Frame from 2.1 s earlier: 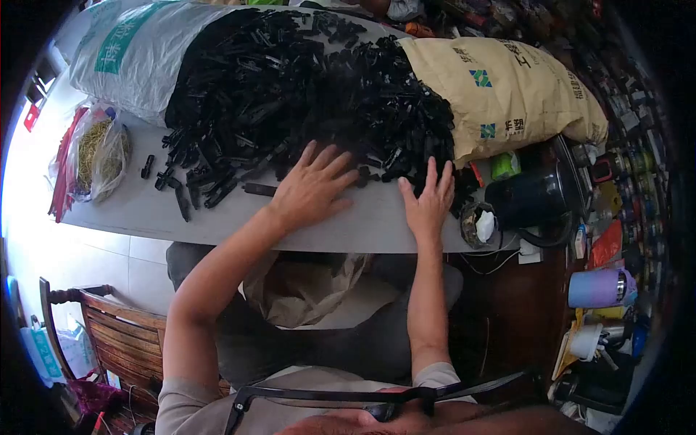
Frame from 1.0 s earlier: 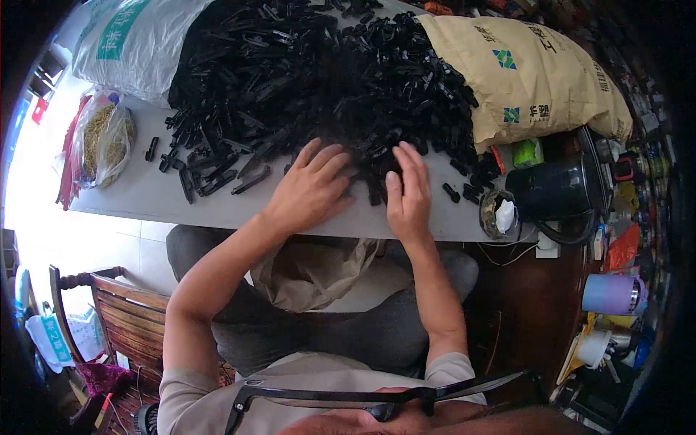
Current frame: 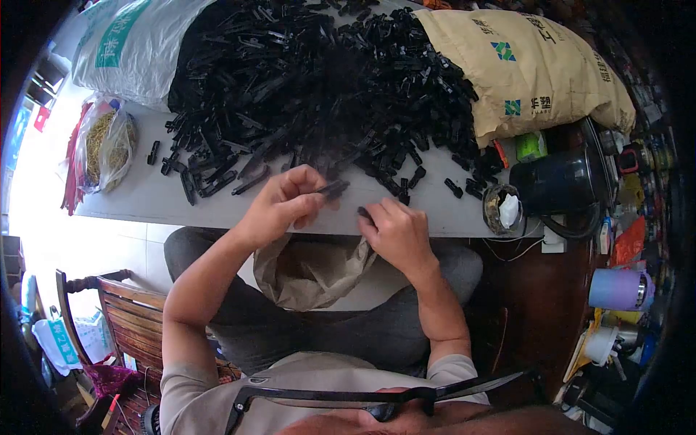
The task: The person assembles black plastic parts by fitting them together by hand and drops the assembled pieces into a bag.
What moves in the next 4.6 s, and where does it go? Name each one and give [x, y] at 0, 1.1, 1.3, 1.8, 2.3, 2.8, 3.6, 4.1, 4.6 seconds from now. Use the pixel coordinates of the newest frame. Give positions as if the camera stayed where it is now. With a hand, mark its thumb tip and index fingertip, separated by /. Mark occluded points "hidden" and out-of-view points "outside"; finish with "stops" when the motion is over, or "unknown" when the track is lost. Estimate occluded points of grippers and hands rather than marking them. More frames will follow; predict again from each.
long black plastic part: [331, 190] [354, 220] [351, 227] [348, 236] hidden hidden hidden hidden hidden
short black plastic clip: [365, 214] [358, 232] [357, 237] [351, 241] hidden hidden hidden hidden hidden
long black plastic part: hidden hidden hidden hidden hidden [290, 176] [346, 212] [347, 215] [342, 231]
short black plastic clip: hidden [333, 183] [333, 183] [333, 183] [332, 187] [354, 188] [350, 227] [352, 227] [348, 236]
left hand: [320, 194]/[318, 191] [339, 248]/[348, 212] [337, 252]/[346, 220] [339, 258]/[344, 233] [303, 205]/[304, 190] [284, 193]/[276, 185] [334, 226]/[341, 204] [334, 239]/[340, 207] [331, 251]/[341, 224]
right hand: [366, 220]/[371, 212] [356, 241]/[362, 227] [356, 231]/[365, 207] [353, 248]/[363, 236] [339, 210]/[339, 187] [354, 203]/[360, 192] [349, 232]/[349, 224] [353, 232]/[357, 223] [347, 246]/[351, 219]

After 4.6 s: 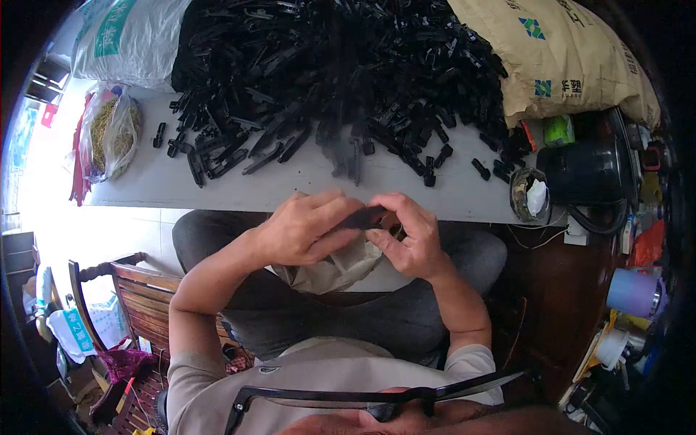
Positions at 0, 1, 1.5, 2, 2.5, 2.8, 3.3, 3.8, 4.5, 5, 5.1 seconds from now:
long black plastic part: hidden hidden [312, 148] [347, 170] [369, 199] [364, 204] [363, 209] [366, 226] hidden hidden hidden
short black plastic clip: [415, 164] [415, 164] [410, 165] [366, 200] [374, 214] [374, 215] [369, 220] [373, 233] hidden hidden hidden
short black plastic clip: hidden hidden hidden [421, 158] [421, 158] [421, 158] [421, 158] [421, 158] [421, 158] [410, 167] [410, 167]
left hand: [351, 237]/[362, 207] [334, 184]/[337, 160] [316, 176]/[307, 163] [330, 177]/[345, 165] [358, 227]/[366, 190] [355, 229]/[365, 191] [350, 234]/[361, 196] [353, 246]/[364, 216] [336, 187]/[353, 161] [328, 172]/[339, 155] [329, 177]/[333, 162]
right hand: [368, 232]/[372, 201] [371, 210]/[380, 196] [411, 171]/[418, 162] [376, 206]/[373, 188] [374, 220]/[376, 209] [372, 219]/[378, 210] [369, 221]/[379, 195] [368, 238]/[376, 215] [372, 215]/[381, 208] [417, 173]/[421, 160] [411, 176]/[414, 164]

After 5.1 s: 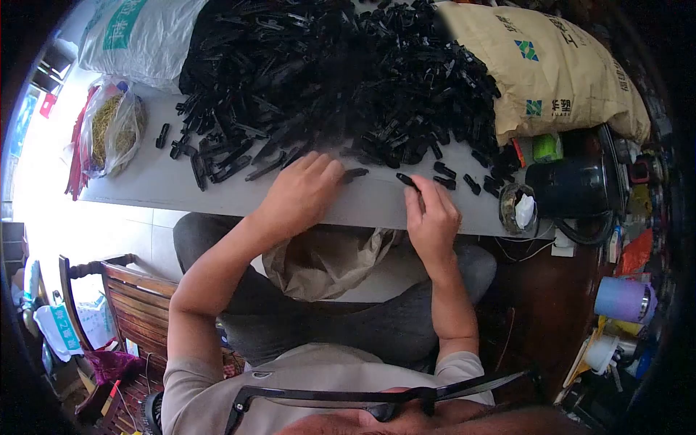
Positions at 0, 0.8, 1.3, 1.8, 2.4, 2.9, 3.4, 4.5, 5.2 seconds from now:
long black plastic part: [350, 175] [370, 207] [369, 227] [360, 230] hidden hidden hidden hidden hidden
short black plastic clip: [408, 181] [376, 218] [379, 233] [377, 233] hidden hidden hidden hidden hidden
long black plastic part: hidden hidden hidden hidden [357, 177] [359, 186] [369, 196] [374, 210] [377, 226]
short black plastic clip: [445, 183] [445, 183] [445, 183] [445, 183] [432, 190] [403, 203] [394, 212] [382, 223] [388, 231]
left hand: [330, 187]/[334, 173] [358, 229]/[365, 199] [356, 250]/[365, 222] [351, 241]/[353, 216] [349, 187]/[346, 169] [349, 184]/[361, 178] [354, 191]/[367, 194] [363, 236]/[371, 201] [363, 247]/[371, 218]
right hand: [407, 189]/[410, 177] [375, 222]/[378, 214] [368, 242]/[378, 218] [364, 245]/[370, 225] [434, 195]/[440, 184] [398, 212]/[392, 192] [381, 213]/[378, 204] [379, 232]/[381, 221] [377, 239]/[384, 218]

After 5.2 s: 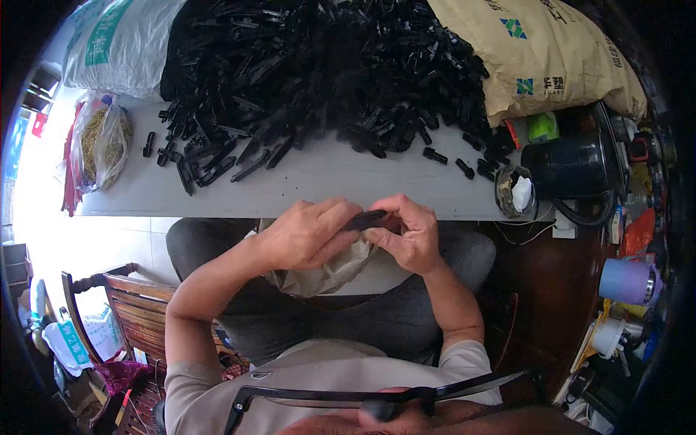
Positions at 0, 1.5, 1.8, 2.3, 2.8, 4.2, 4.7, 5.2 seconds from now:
long black plastic part: hidden hidden hidden [299, 144] [349, 192] [355, 207] [356, 220] [339, 227]
short black plastic clip: [435, 156] [420, 168] [402, 175] [373, 186] [351, 206] [360, 218] [361, 226] [354, 230]
left hand: [351, 241]/[358, 211] [310, 150]/[304, 123] [297, 150]/[294, 126] [291, 159]/[290, 143] [329, 206]/[340, 190] [343, 234]/[347, 202] [345, 242]/[340, 225] [338, 245]/[330, 220]
right hand: [366, 232]/[371, 210] [422, 174]/[424, 161] [402, 178]/[407, 166] [380, 195]/[378, 180] [364, 213]/[363, 199] [358, 225]/[367, 205] [357, 233]/[364, 211] [354, 234]/[357, 215]

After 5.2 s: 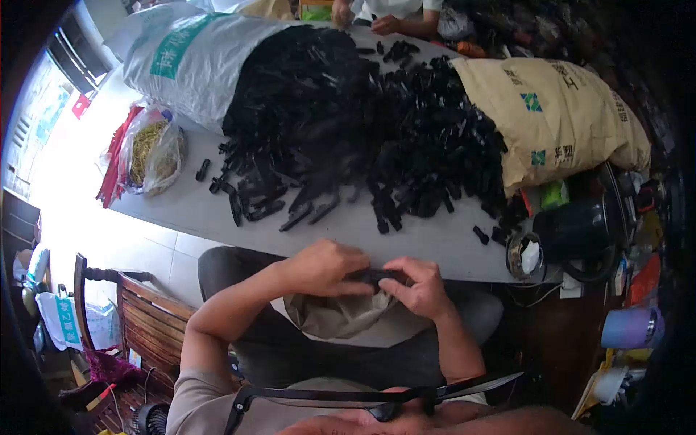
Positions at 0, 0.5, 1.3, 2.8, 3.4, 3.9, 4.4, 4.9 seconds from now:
long black plastic part: [324, 209] [328, 203] [354, 227] [387, 255] [385, 269] [382, 272] [363, 277] hidden
short black plastic clip: [381, 221] [383, 223] [401, 256] [392, 267] [391, 276] [398, 278] [378, 279] hidden
long black plastic part: [296, 216] [296, 216] [296, 216] [296, 216] [296, 216] [296, 216] [296, 216] [322, 220]
left hand: [366, 291]/[362, 269] [315, 226]/[330, 208] [349, 234]/[349, 225] [379, 277]/[385, 249] [376, 287]/[382, 264] [375, 287]/[382, 264] [350, 256]/[339, 238] [325, 227]/[315, 223]
right hand: [381, 283]/[386, 267] [379, 252]/[383, 230] [397, 259]/[400, 249] [394, 269]/[397, 260] [385, 282]/[394, 262] [387, 282]/[395, 267] [377, 285]/[380, 265] [393, 237]/[400, 223]

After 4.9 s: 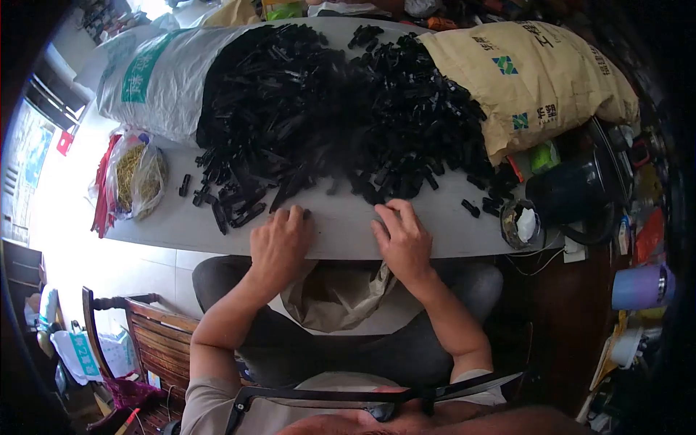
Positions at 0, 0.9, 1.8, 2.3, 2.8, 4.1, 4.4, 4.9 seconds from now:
long black plastic part: [303, 215] [331, 207] [361, 237] [366, 248] [366, 263] hidden hidden hidden
short black plastic clip: [382, 209] [395, 212] [368, 253] [374, 260] [373, 267] hidden hidden hidden
short black plastic clip: hidden [354, 210] [354, 210] [354, 210] [354, 210] [351, 212] [361, 226] [375, 225]
left hand: [307, 222]/[296, 220] [328, 223]/[321, 212] [353, 248]/[356, 230] [355, 273]/[361, 240] [356, 284]/[363, 254] [305, 189]/[290, 178] [307, 195]/[290, 185] [304, 197]/[297, 186]
right hand: [377, 222]/[381, 208] [395, 215]/[402, 209] [374, 257]/[371, 249] [371, 266]/[375, 254] [364, 273]/[371, 251] [353, 227]/[353, 209] [362, 233]/[364, 223] [370, 231]/[376, 222]

